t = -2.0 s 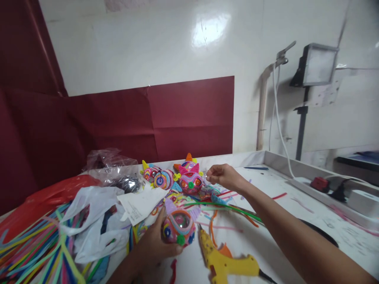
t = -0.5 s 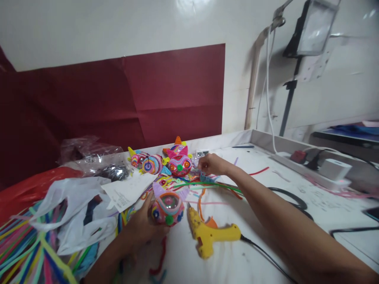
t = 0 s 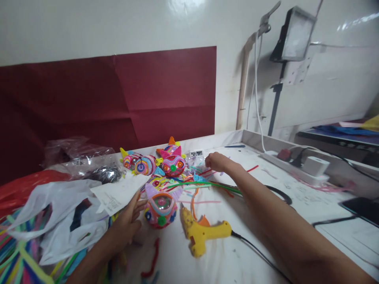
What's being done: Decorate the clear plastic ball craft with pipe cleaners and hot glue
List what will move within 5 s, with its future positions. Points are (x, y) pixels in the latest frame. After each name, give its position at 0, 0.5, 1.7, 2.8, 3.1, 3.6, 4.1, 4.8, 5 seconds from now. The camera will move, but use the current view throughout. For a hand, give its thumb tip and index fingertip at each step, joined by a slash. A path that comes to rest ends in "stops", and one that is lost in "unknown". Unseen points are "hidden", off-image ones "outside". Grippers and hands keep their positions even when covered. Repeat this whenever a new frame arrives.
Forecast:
pink pipe cleaner: hidden hidden (185, 152) (187, 178) (187, 178) (183, 182) (167, 187) (170, 193) (170, 194)
left hand: (138, 224)/(139, 192) (140, 220)/(139, 193) (130, 200)/(135, 195) (132, 202)/(136, 196) (133, 204)/(139, 198) (134, 204)/(140, 201) (137, 198)/(143, 192) (146, 203)/(154, 199) (146, 204)/(155, 200)
right hand: (205, 169)/(205, 164) (202, 178)/(201, 173) (204, 153)/(194, 154) (205, 163)/(194, 166) (204, 169)/(198, 172) (201, 174)/(194, 178) (187, 181)/(183, 184) (195, 187)/(187, 193) (197, 188)/(190, 195)

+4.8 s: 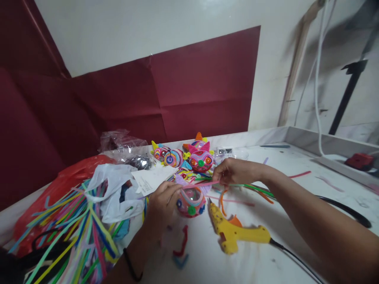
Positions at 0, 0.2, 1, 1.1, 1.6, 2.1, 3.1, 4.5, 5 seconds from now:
pink pipe cleaner: (199, 185) (199, 185) (194, 186) (194, 187) (193, 187) (192, 186) (206, 160) (215, 160) (215, 162)
left hand: (177, 190)/(184, 188) (177, 190)/(185, 188) (177, 189)/(183, 192) (176, 189)/(182, 191) (176, 188)/(181, 189) (175, 188)/(179, 187) (180, 192)/(186, 197) (164, 189)/(164, 188) (166, 192)/(167, 189)
right hand: (226, 182)/(217, 187) (227, 184)/(219, 190) (217, 190)/(217, 198) (218, 191)/(217, 199) (216, 194)/(216, 202) (217, 189)/(217, 197) (225, 166)/(226, 173) (230, 165)/(239, 174) (230, 166)/(239, 176)

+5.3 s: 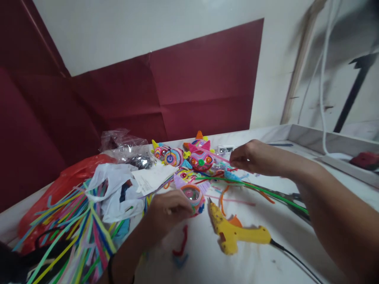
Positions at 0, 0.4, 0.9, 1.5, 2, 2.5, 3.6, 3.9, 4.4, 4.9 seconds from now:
pink pipe cleaner: (217, 157) (218, 155) (220, 153) (208, 168) (205, 174) (199, 180) (200, 180) (208, 164) (217, 163) (215, 164)
left hand: (190, 208)/(193, 215) (196, 214)/(188, 224) (200, 221)/(206, 225) (185, 200)/(170, 176) (185, 210)/(168, 177) (185, 213)/(170, 178) (190, 211)/(169, 177) (178, 190)/(169, 178) (172, 185)/(162, 174) (173, 185)/(163, 174)
right hand: (234, 162)/(241, 172) (239, 160)/(243, 170) (239, 159)/(244, 168) (232, 172)/(232, 180) (230, 180)/(224, 185) (221, 183)/(218, 189) (221, 182)/(218, 189) (229, 169)/(226, 175) (231, 164)/(226, 167) (229, 165)/(224, 167)

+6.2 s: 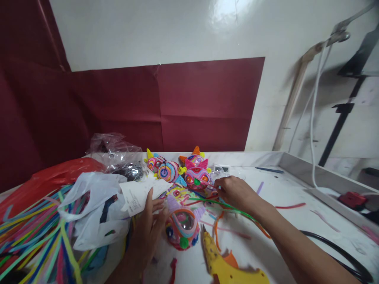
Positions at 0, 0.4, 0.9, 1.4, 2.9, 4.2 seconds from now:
pink pipe cleaner: (210, 188) (211, 185) (211, 183) (214, 171) (191, 215) (192, 223)
left hand: (163, 207)/(152, 190) (169, 213)/(171, 200) (168, 213)/(170, 200) (163, 213)/(166, 198) (173, 217)/(175, 218) (176, 215)/(183, 219)
right hand: (221, 189)/(218, 193) (222, 187)/(219, 191) (222, 186)/(220, 191) (229, 179)/(223, 182) (207, 215)/(214, 227) (208, 215)/(201, 228)

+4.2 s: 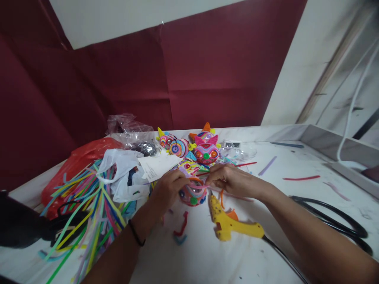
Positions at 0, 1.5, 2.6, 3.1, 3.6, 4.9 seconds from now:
pink pipe cleaner: (198, 187) (193, 178) stops
left hand: (185, 181)/(192, 184) (181, 179)/(186, 179) (185, 178)/(187, 177) stops
right hand: (213, 182)/(206, 191) (209, 183)/(210, 190) (213, 183)/(210, 188) (212, 183)/(209, 188) (213, 182)/(210, 188) (205, 180)/(204, 185)

